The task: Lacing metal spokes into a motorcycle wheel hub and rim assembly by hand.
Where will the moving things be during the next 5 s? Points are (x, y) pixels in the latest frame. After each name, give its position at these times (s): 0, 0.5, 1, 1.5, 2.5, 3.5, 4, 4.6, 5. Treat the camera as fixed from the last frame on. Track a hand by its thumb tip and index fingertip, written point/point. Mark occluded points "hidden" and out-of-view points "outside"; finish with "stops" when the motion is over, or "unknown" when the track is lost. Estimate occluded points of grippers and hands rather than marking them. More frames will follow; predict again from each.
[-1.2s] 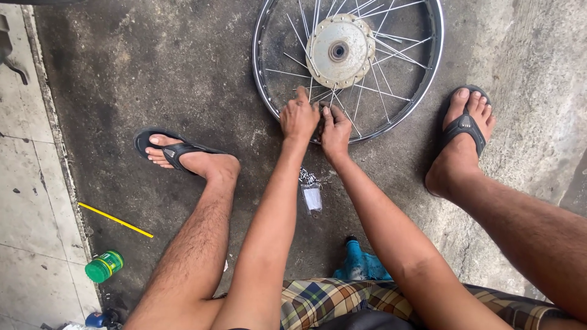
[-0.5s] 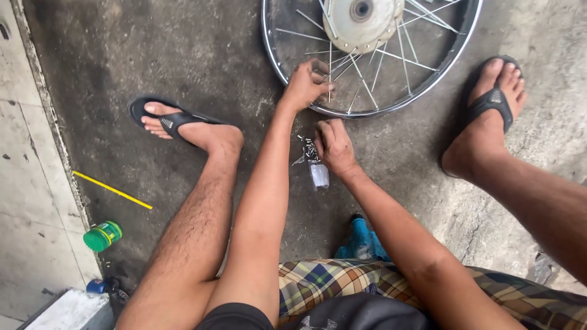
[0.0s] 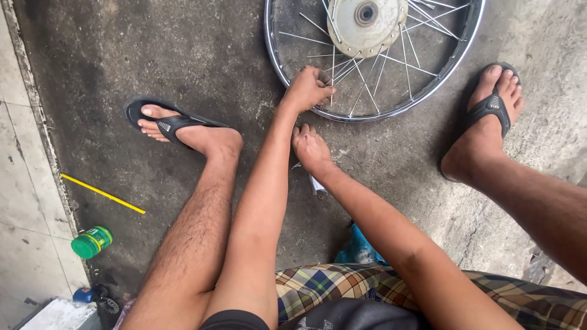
spoked motorcycle wheel with chrome rim and hub: (371, 20) (374, 16) (370, 16) (371, 14) (371, 16) (371, 16) (371, 15) (373, 14) (375, 6)
left hand: (329, 92)/(329, 85) (323, 90)/(321, 88) (321, 93)/(318, 89) (320, 92)/(317, 90) (321, 94)/(319, 91) (322, 97)/(320, 88) (322, 98)/(325, 87) (330, 100)/(331, 85) (375, 94)/(359, 81)
right hand: (301, 138)/(299, 136) (326, 118)/(330, 120) (318, 116)/(325, 119) (319, 112)/(328, 117) (321, 114)/(329, 118) (324, 118)/(334, 120) (325, 117)/(334, 118) (341, 115)/(349, 115) (388, 94)/(400, 100)

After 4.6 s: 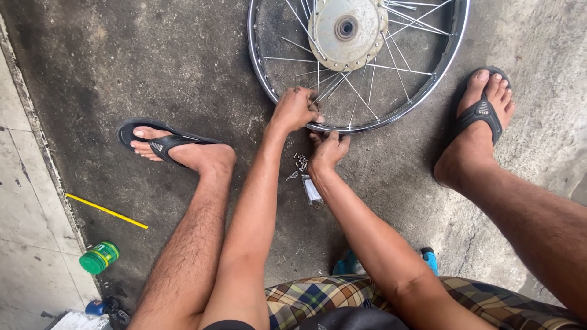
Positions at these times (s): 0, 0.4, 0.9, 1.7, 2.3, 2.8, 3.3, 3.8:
spoked motorcycle wheel with chrome rim and hub: (354, 32) (354, 25) (355, 36) (362, 20) (356, 15) stops
thin metal spoke: hidden hidden (366, 76) (375, 71) stops
left hand: (317, 117)/(317, 102) (361, 110)/(345, 97) (362, 102)/(355, 95) (364, 103)/(363, 99) (368, 98)/(367, 94) stops
right hand: (329, 131)/(337, 130) (373, 111)/(386, 115) (343, 132)/(343, 130) (306, 150)/(311, 139) (366, 114)/(377, 113) (370, 112)/(382, 113) (373, 110)/(387, 112) (372, 110)/(388, 113)

